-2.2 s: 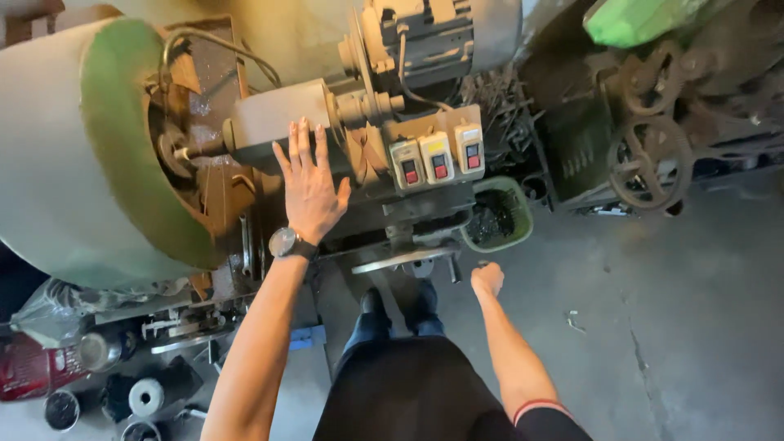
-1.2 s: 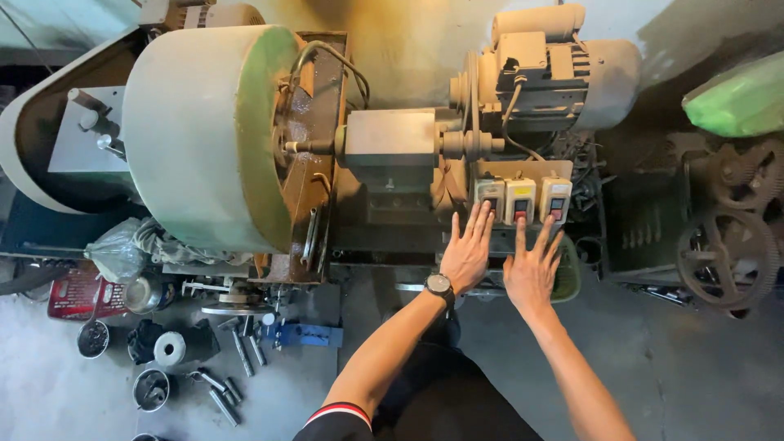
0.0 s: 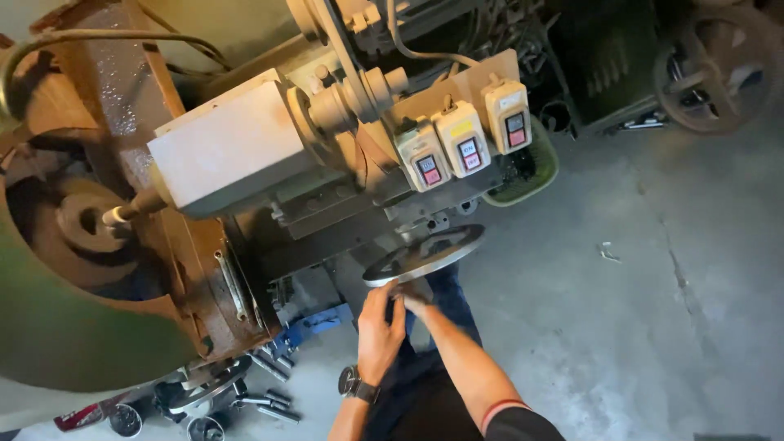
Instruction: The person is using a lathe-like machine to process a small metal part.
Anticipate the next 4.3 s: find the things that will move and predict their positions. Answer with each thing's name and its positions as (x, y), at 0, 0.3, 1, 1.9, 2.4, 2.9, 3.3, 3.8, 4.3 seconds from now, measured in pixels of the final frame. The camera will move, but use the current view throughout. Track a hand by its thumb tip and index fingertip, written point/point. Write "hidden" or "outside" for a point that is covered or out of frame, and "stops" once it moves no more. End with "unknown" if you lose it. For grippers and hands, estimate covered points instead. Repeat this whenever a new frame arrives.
green curved chuck guard: (67, 331) (67, 331) (67, 331) (67, 331) outside outside outside stops
spoked carriage handwheel: (424, 255) (421, 258) (402, 255) (422, 263) stops
grinding spindle carriage with motor: (233, 149) (257, 151) (301, 100) (328, 122) stops
round lathe chuck: (83, 230) (83, 230) (83, 230) (83, 230) (83, 230) (83, 230) (83, 230) (83, 230) (81, 247)
small steel pinion shaft: hidden hidden hidden outside outside outside outside outside (149, 286)
short steel sleeve: hidden hidden hidden outside outside outside outside (44, 368) (179, 286)
left hand: (398, 299)/(392, 281) (395, 289)/(392, 278) (385, 296)/(380, 280) (98, 368)/(0, 401) unknown
right hand: (394, 282)/(394, 276) (467, 277)/(465, 283) (442, 278)/(443, 276) (212, 391)/(203, 386) (155, 330)/(148, 311) (175, 293)/(171, 274) (142, 340)/(135, 320) (131, 354)/(119, 320) (204, 308)/(198, 281)

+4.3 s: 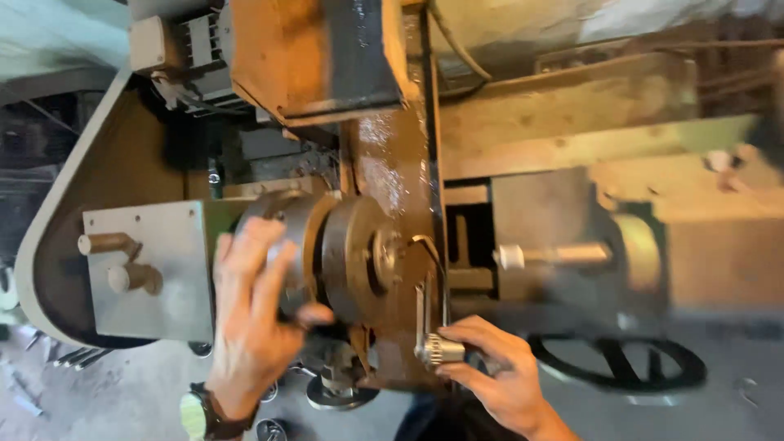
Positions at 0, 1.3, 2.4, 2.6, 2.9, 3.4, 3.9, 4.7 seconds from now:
round lathe chuck: (325, 255) (319, 235) (315, 227) (314, 227) (316, 230) (315, 227) (333, 221) (324, 227)
small steel pinion shaft: (434, 350) (390, 234) (397, 239) stops
short steel sleeve: (452, 352) (401, 232) stops
long hook spanner: (439, 282) (439, 282) (439, 282) (439, 282) (439, 282) (439, 282) (439, 282) (425, 324)
left hand: (333, 311)/(295, 251) (257, 218)/(233, 196) (258, 254)/(221, 220) (258, 252)/(223, 220) (262, 253)/(227, 219) (263, 252)/(226, 221) (265, 251)/(228, 221) (253, 267)/(206, 238)
right hand: (444, 369)/(441, 333) (399, 245)/(400, 221) (421, 157)/(383, 163) (399, 142)/(358, 161) (393, 145)/(354, 171) (399, 141)/(359, 165) (409, 152)/(398, 162) (421, 370)/(450, 350)

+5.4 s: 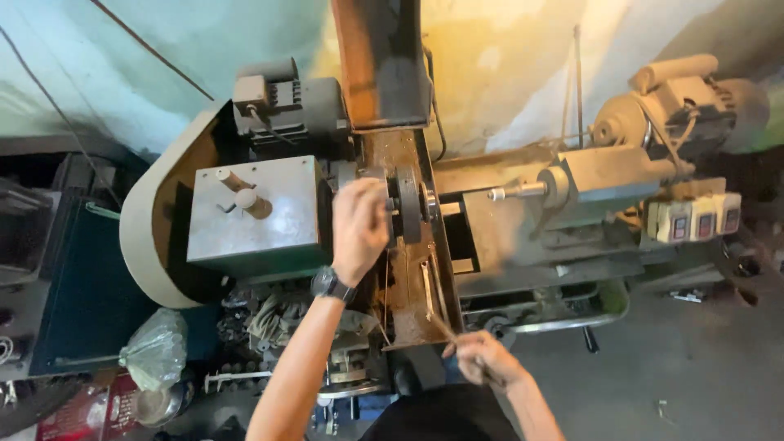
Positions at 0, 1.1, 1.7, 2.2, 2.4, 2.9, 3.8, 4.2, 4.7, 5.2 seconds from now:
round lathe chuck: (386, 206) (369, 207) (380, 201) (380, 201) (380, 201) (380, 201) (398, 185) (357, 210) (374, 201) (406, 191)
small steel pinion shaft: (431, 200) hidden (413, 188) (289, 203) stops
long hook spanner: (456, 341) (416, 289) (446, 273) (444, 293) stops
grey-green cloth rag: (279, 321) (279, 321) (279, 321) (279, 321) (287, 320) (495, 354) (505, 204) (450, 183) (456, 210) (469, 214)
left hand: (382, 203)/(384, 180) (439, 199)/(434, 195) (412, 195)/(405, 176) (262, 248)/(246, 234) (268, 307)/(262, 297) (372, 296)/(385, 286) (388, 139)/(378, 131) (348, 164)/(325, 176) (372, 259)/(355, 244) (364, 177)/(352, 160)
right hand: (457, 341)/(451, 347) (419, 296)/(400, 287) (449, 307)/(456, 286) (349, 320)/(348, 305) (330, 315)/(332, 304) (678, 304)/(655, 277) (468, 224)/(479, 200) (431, 219)/(427, 181) (430, 221)/(420, 202) (451, 214)/(439, 211)

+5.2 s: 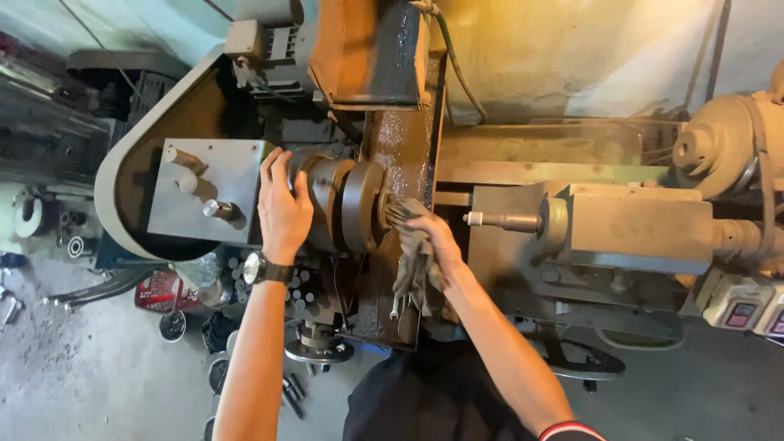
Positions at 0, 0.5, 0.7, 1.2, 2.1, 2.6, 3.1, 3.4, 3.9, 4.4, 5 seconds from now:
round lathe chuck: (337, 203) (312, 227) (312, 227) (312, 227) (330, 189) (316, 204) stops
small steel pinion shaft: (214, 208) (214, 208) (214, 208) (214, 208) (214, 208) (214, 208) (214, 208) (214, 208) (199, 194) (259, 311) (246, 308)
grey-green cloth rag: (410, 245) (432, 308) (451, 344) (492, 328) (403, 220) (406, 249) (332, 387) (191, 374) (184, 384) (184, 355) (178, 316)
left hand: (297, 175)/(284, 153) (407, 298)/(409, 248) (431, 321)/(444, 306) (466, 335)/(463, 320) (296, 190)/(280, 178) (347, 324)/(341, 305) (345, 382)/(349, 312) (208, 351)/(238, 314) (169, 386)/(197, 338) (225, 343)/(191, 321) (197, 311)/(179, 294)
right hand: (414, 225)/(408, 214) (449, 323)/(448, 310) (487, 340)/(484, 328) (480, 355)/(486, 301) (400, 223)/(398, 190) (407, 214)/(404, 200) (384, 353)/(384, 300) (204, 432)/(213, 381) (191, 213)/(205, 186) (244, 309)/(248, 318) (245, 324)/(242, 307)

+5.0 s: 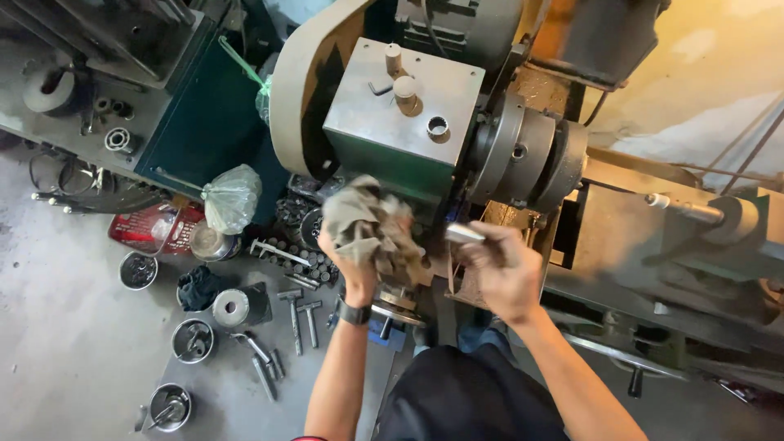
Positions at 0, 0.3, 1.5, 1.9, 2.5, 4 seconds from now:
round lathe chuck: (529, 157) (529, 157) (529, 157) (520, 152) (515, 159) (513, 158)
small steel pinion shaft: (464, 234) (476, 261) (601, 241) (539, 191) (552, 183) (545, 181)
short steel sleeve: (437, 127) (437, 127) (594, 248) (532, 202) (547, 189) (549, 182)
grey-green cloth rag: (371, 230) (379, 221) (346, 236) stops
left hand: (376, 232)/(361, 211) (389, 242)/(384, 200) (601, 251)/(613, 225) (519, 128)/(525, 106) (506, 129)/(512, 116) (500, 141)/(495, 113)
right hand: (468, 248)/(470, 230) (487, 265)/(479, 255) (596, 257)/(592, 238) (543, 204)/(537, 194) (552, 192)/(556, 177) (550, 148)/(505, 156)

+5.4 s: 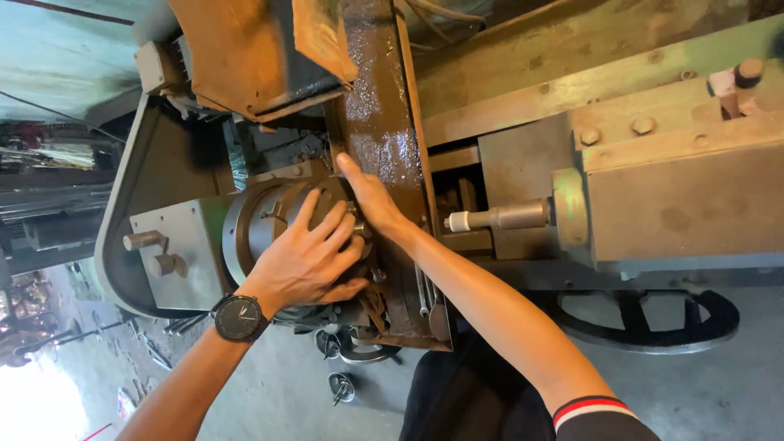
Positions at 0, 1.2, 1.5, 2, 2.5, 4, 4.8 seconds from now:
round lathe chuck: (294, 233) (283, 248) (232, 291) (269, 272) (267, 265) (306, 207) (300, 214)
long hook spanner: (437, 306) (437, 306) (437, 306) (427, 275) (414, 304) (371, 294) (386, 309)
left hand: (365, 285)/(356, 240) (360, 277)/(354, 244) (313, 326)/(291, 323) (232, 259)/(217, 249) (237, 261)/(206, 242) (370, 209)/(378, 198) (372, 215)/(374, 202)
right hand: (348, 157)/(333, 190) (372, 187)/(368, 185) (403, 284)/(409, 273) (420, 327)/(436, 317) (412, 330)/(412, 329) (368, 318)/(361, 305) (368, 317)/(360, 312)

